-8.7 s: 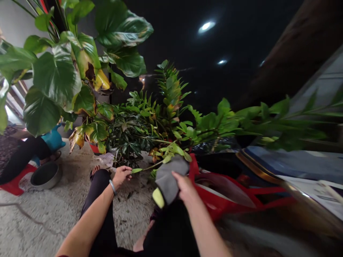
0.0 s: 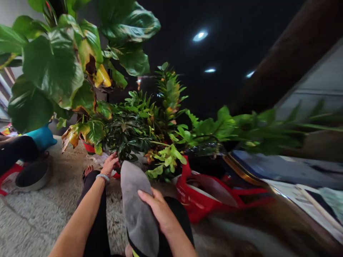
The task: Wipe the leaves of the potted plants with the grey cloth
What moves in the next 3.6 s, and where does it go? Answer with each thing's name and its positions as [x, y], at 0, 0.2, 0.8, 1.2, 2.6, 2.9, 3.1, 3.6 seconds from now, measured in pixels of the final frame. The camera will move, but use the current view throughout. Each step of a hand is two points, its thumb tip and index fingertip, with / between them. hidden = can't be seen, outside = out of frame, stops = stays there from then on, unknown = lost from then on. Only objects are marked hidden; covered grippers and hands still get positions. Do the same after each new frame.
grey cloth with yellow-green underside: [139, 211] [149, 196] [176, 177] [203, 190] [139, 217] [153, 154] [129, 196] [126, 181]
left hand: [119, 158]/[118, 154] [123, 161]/[124, 160] [130, 173]/[131, 168] [128, 171]/[129, 167] [113, 165]/[112, 161] [120, 169]/[121, 157] [119, 167]/[120, 159] [120, 163]/[121, 155]
right hand: [138, 190]/[135, 188] [150, 185]/[146, 184] [177, 173]/[178, 172] [203, 183]/[202, 182] [140, 200]/[138, 198] [150, 157]/[150, 155] [132, 171]/[132, 172] [124, 169]/[124, 169]

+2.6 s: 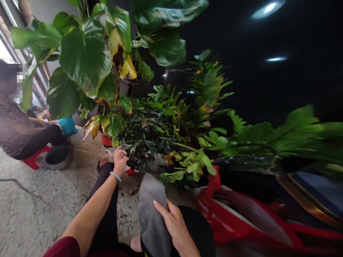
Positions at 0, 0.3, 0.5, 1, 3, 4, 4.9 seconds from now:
grey cloth with yellow-green underside: [153, 216] [177, 154] [144, 193] [142, 178] [160, 183] [131, 172] [115, 148]
left hand: [129, 159]/[129, 155] [136, 165]/[138, 153] [135, 163]/[136, 155] [137, 158]/[139, 151] [123, 154]/[123, 150] [116, 153]/[119, 151] [119, 154]/[121, 151]
right hand: [156, 199]/[154, 197] [174, 158]/[174, 156] [151, 168]/[150, 170] [141, 165]/[141, 165] [160, 171]/[157, 166] [124, 155]/[125, 152] [117, 145]/[117, 144]

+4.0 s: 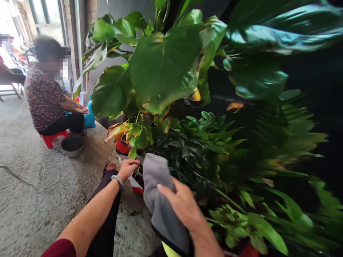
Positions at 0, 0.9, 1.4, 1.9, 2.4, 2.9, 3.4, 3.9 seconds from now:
grey cloth with yellow-green underside: [163, 203] [145, 164] [171, 178] [208, 196] [204, 196] [192, 197] outside outside
left hand: [138, 166]/[142, 165] [141, 168]/[143, 166] [154, 174]/[156, 172] [164, 183]/[165, 177] [159, 178]/[158, 170] [159, 177]/[160, 169] [183, 212]/[183, 204] [178, 207]/[175, 201]
right hand: [159, 179]/[156, 174] [150, 162]/[148, 160] [176, 178]/[173, 176] [214, 199]/[209, 197] [205, 195]/[204, 193] [190, 202]/[187, 196] outside outside

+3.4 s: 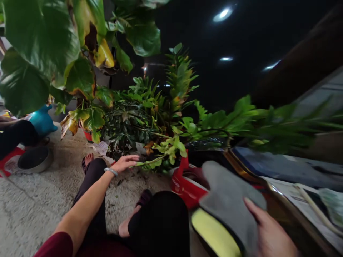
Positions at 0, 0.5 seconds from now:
grey cloth with yellow-green underside: [226, 211] [197, 213]
right hand: [234, 188]/[235, 188] [204, 204]/[201, 196]

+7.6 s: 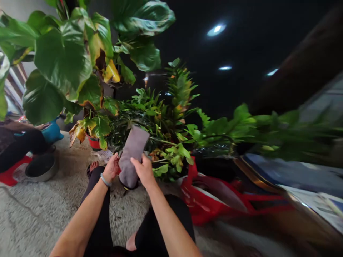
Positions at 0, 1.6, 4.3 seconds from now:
grey cloth with yellow-green underside: [132, 157] [124, 168] hidden
right hand: [132, 160]/[132, 157] outside unknown

